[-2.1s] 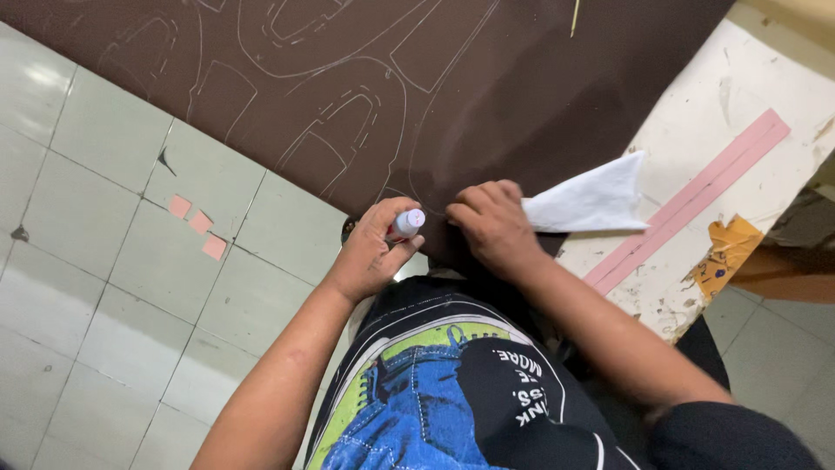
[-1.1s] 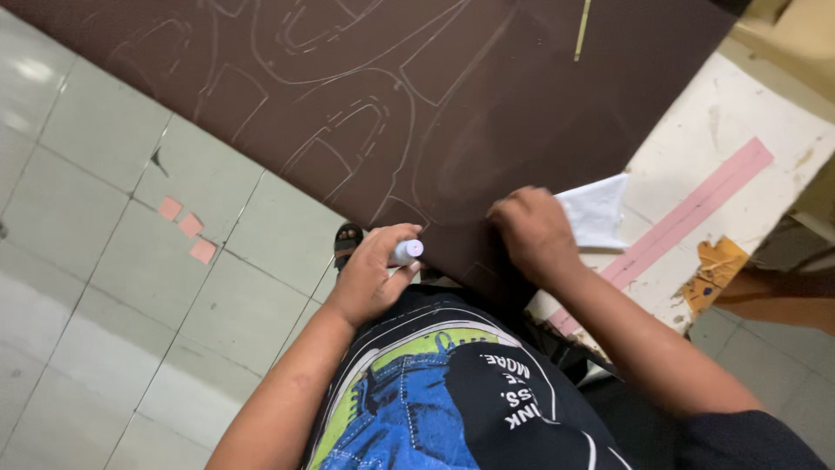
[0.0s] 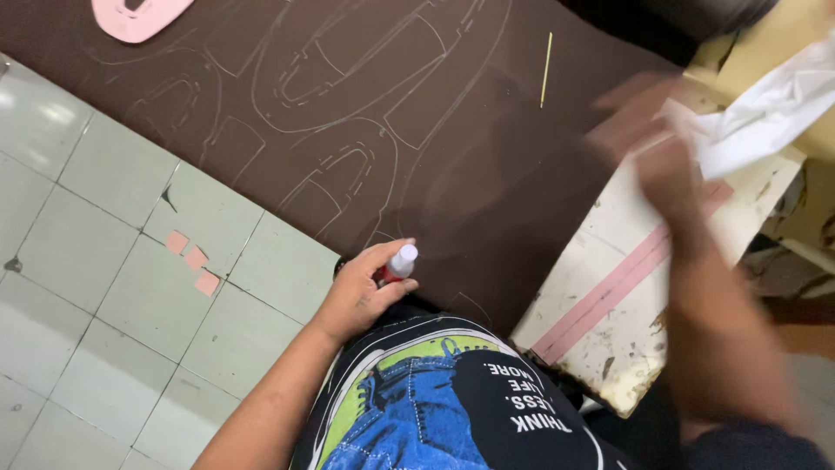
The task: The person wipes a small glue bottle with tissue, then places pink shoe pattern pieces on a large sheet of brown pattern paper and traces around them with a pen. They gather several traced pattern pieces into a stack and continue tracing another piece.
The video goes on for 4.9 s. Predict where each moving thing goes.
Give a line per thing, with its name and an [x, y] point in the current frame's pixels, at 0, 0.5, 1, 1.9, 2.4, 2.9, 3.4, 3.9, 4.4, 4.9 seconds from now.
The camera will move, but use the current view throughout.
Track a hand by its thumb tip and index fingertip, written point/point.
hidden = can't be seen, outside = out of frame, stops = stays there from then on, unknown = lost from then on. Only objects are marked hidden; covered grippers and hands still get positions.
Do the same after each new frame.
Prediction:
white wiping cloth: [759, 115] [722, 134] [722, 134] [722, 134] [722, 134] [722, 134] [722, 134] [722, 134] [722, 134] hidden
small glue bottle with red label: [401, 264] [594, 166] [651, 146] [651, 146] [651, 146] [651, 146] [651, 146] [651, 146] [651, 146] hidden
thin gold pen: [545, 69] [545, 69] [545, 69] [491, 90] [403, 179] [385, 197] [469, 240] [460, 241] [466, 236] [472, 230]
pink U-shaped shoe pattern piece: [137, 16] [137, 16] [137, 16] [137, 16] outside [333, 87] [452, 179] [442, 179] [458, 161] [423, 180]
left hand: [413, 288]/[407, 240] [420, 288]/[412, 224] [399, 291]/[402, 239] [140, 35]/[135, 8] outside [252, 109]/[267, 111] [354, 165]/[372, 115] [351, 166]/[370, 118] [337, 140]/[356, 113] [355, 171]/[370, 112]
right hand: [591, 146]/[612, 106] [568, 175]/[593, 157] [582, 105]/[614, 70] [451, 93]/[489, 80] [388, 154]/[386, 153] [362, 187]/[368, 176] [433, 213]/[452, 210] [421, 212]/[448, 210] [393, 215]/[415, 206] [434, 192]/[462, 201]

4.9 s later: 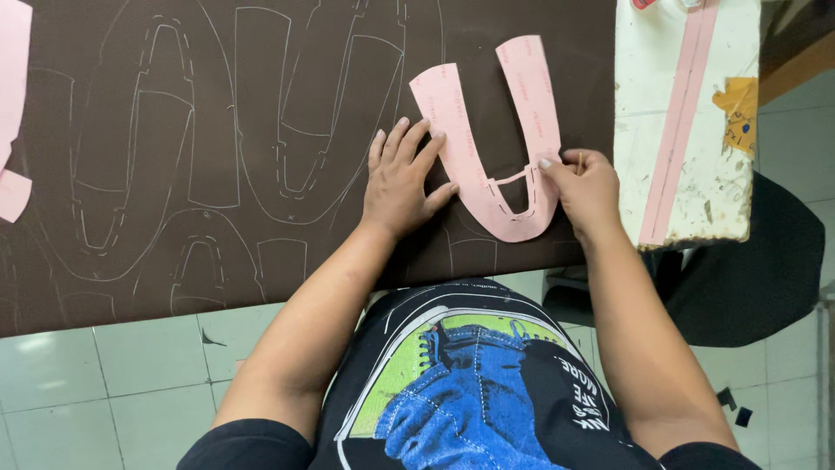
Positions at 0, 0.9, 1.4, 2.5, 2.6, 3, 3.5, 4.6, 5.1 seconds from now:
thin gold pen: [578, 164] [580, 178] [577, 183] [574, 184] [575, 183] [572, 178] [582, 188] [473, 17] [455, 35]
pink U-shaped shoe pattern piece: [500, 154] [510, 144] [509, 146] [508, 149] [507, 149] [506, 150] [506, 150] [512, 147] [518, 150]
left hand: [460, 187]/[441, 127] [436, 170]/[447, 138] [433, 169]/[447, 140] [456, 186]/[449, 143] [450, 181]/[450, 142] [460, 191]/[448, 143] [462, 198]/[461, 153] [467, 140]/[471, 90] [471, 149]/[478, 101]
right hand: [539, 155]/[561, 145] [548, 164]/[553, 167] [544, 170]/[550, 171] [542, 169]/[551, 174] [542, 169]/[551, 176] [542, 171]/[553, 178] [555, 176]/[557, 172] outside/[464, 1] [444, 18]/[447, 20]

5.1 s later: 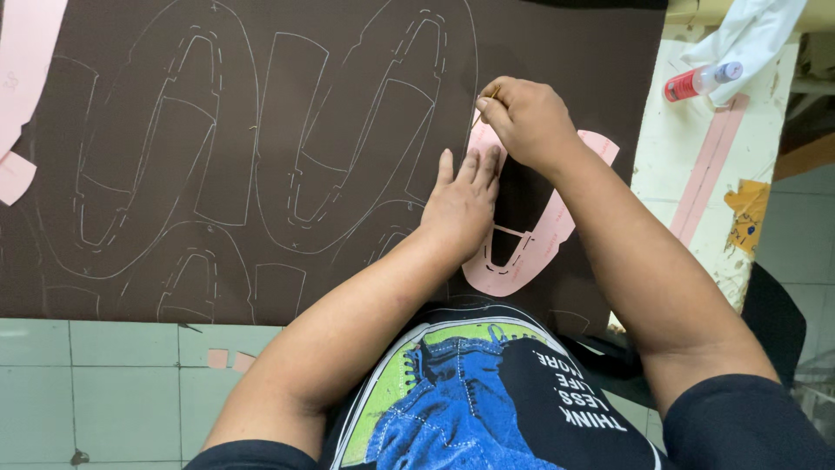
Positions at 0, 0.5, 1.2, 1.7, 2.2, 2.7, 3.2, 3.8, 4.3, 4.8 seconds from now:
thin gold pen: [481, 111] [508, 90] [507, 193] [513, 233] [510, 251] [541, 243] [549, 241] [551, 235] [597, 141] [633, 140]
left hand: [479, 212]/[494, 166] [476, 209]/[492, 167] [461, 247]/[494, 168] [461, 249]/[491, 168] [468, 252]/[491, 167] [469, 248]/[491, 165] [466, 232]/[488, 168] [475, 218]/[490, 168] [503, 216]/[550, 190] [503, 224]/[552, 191]
right hand: [474, 93]/[477, 93] [502, 79]/[505, 76] [511, 197]/[508, 189] [514, 237]/[511, 231] [511, 261]/[506, 252] [532, 250]/[534, 246] [545, 242]/[544, 238] [549, 234]/[553, 233] [593, 125]/[594, 124] [632, 127]/[628, 124]

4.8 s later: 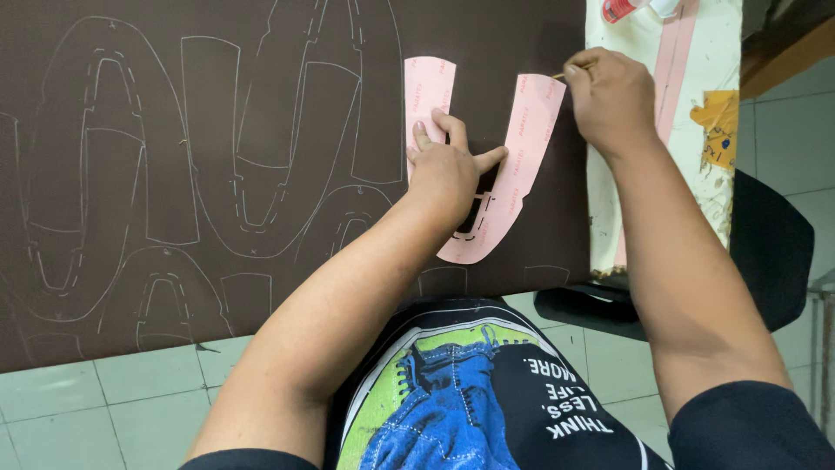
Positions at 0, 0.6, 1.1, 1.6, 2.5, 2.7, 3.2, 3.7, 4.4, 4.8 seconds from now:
thin gold pen: [569, 72] [543, 180] [484, 274] [423, 215] [468, 200] [471, 208] [497, 200] [505, 220] [501, 241] [480, 251]
left hand: [461, 188]/[504, 144] [452, 192]/[503, 148] [436, 195]/[476, 133] [420, 171]/[431, 141] [427, 199]/[432, 138] stops
right hand: [565, 58]/[562, 56] [546, 181]/[547, 177] [484, 279]/[486, 273] [429, 224]/[426, 222] [475, 203]/[475, 195] [467, 215]/[466, 207] [491, 204]/[496, 202] [496, 220]/[498, 217] [491, 244]/[491, 239] [473, 255]/[476, 250]

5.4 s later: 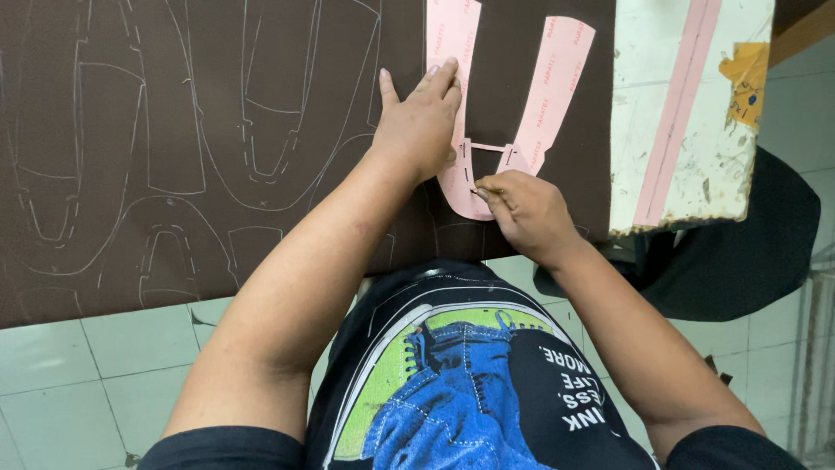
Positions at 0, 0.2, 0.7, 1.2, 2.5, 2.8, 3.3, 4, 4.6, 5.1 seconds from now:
thin gold pen: [485, 193] [488, 191] [482, 160] [479, 151] [547, 153] [540, 153] [578, 165] [585, 157] [514, 224] [509, 227]
pink U-shaped shoe pattern piece: [497, 120] [498, 121] [498, 119] [497, 118] [496, 118] [495, 119] [491, 122] [469, 108] [334, 115] [333, 117]
left hand: [446, 154]/[456, 83] [446, 156]/[456, 84] [445, 152]/[456, 87] [446, 156]/[455, 84] [445, 159]/[455, 85] [444, 159]/[453, 87] [461, 126]/[423, 108] [414, 123]/[416, 98] [290, 146]/[282, 129] [290, 149]/[282, 132]
right hand: [486, 195]/[482, 189] [487, 190]/[485, 183] [478, 168]/[479, 163] [478, 155]/[477, 148] [546, 150]/[543, 149] [539, 152]/[536, 151] [565, 161]/[546, 152] [563, 161]/[550, 150] [498, 223]/[496, 215] [490, 224]/[495, 221]

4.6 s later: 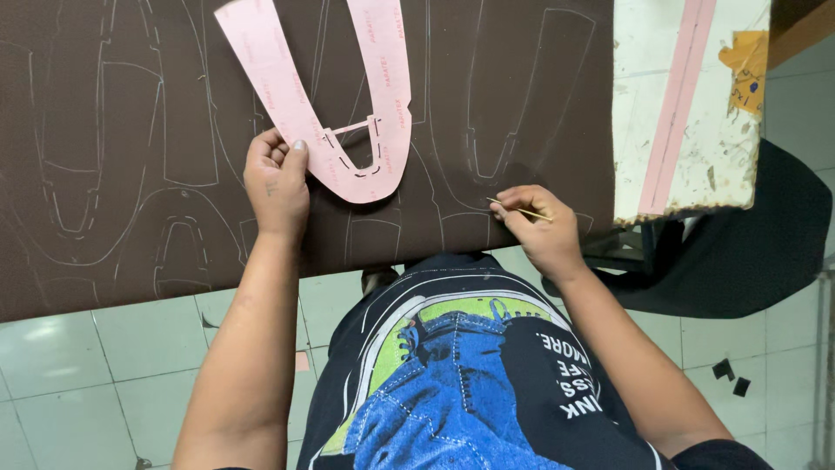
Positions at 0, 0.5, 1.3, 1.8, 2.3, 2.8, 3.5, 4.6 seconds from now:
thin gold pen: [521, 210] [516, 214] [550, 205] [490, 266] [467, 299] [504, 262] [550, 216] [378, 224]
pink U-shaped shoe pattern piece: [342, 104] [341, 106] [332, 97] [373, 153] [366, 309] [381, 231] [455, 179] [342, 140]
left hand: [300, 134]/[292, 119] [300, 137]/[292, 121] [293, 133]/[290, 120] [311, 188]/[313, 175] [280, 280]/[285, 275] [276, 262]/[265, 221] [329, 282]/[300, 230] outside
right hand: [504, 210]/[503, 202] [496, 211]/[501, 208] [536, 197]/[520, 202] [499, 248]/[490, 235] [471, 290]/[435, 275] [482, 266]/[474, 214] [524, 227]/[518, 195] [349, 212]/[358, 207]

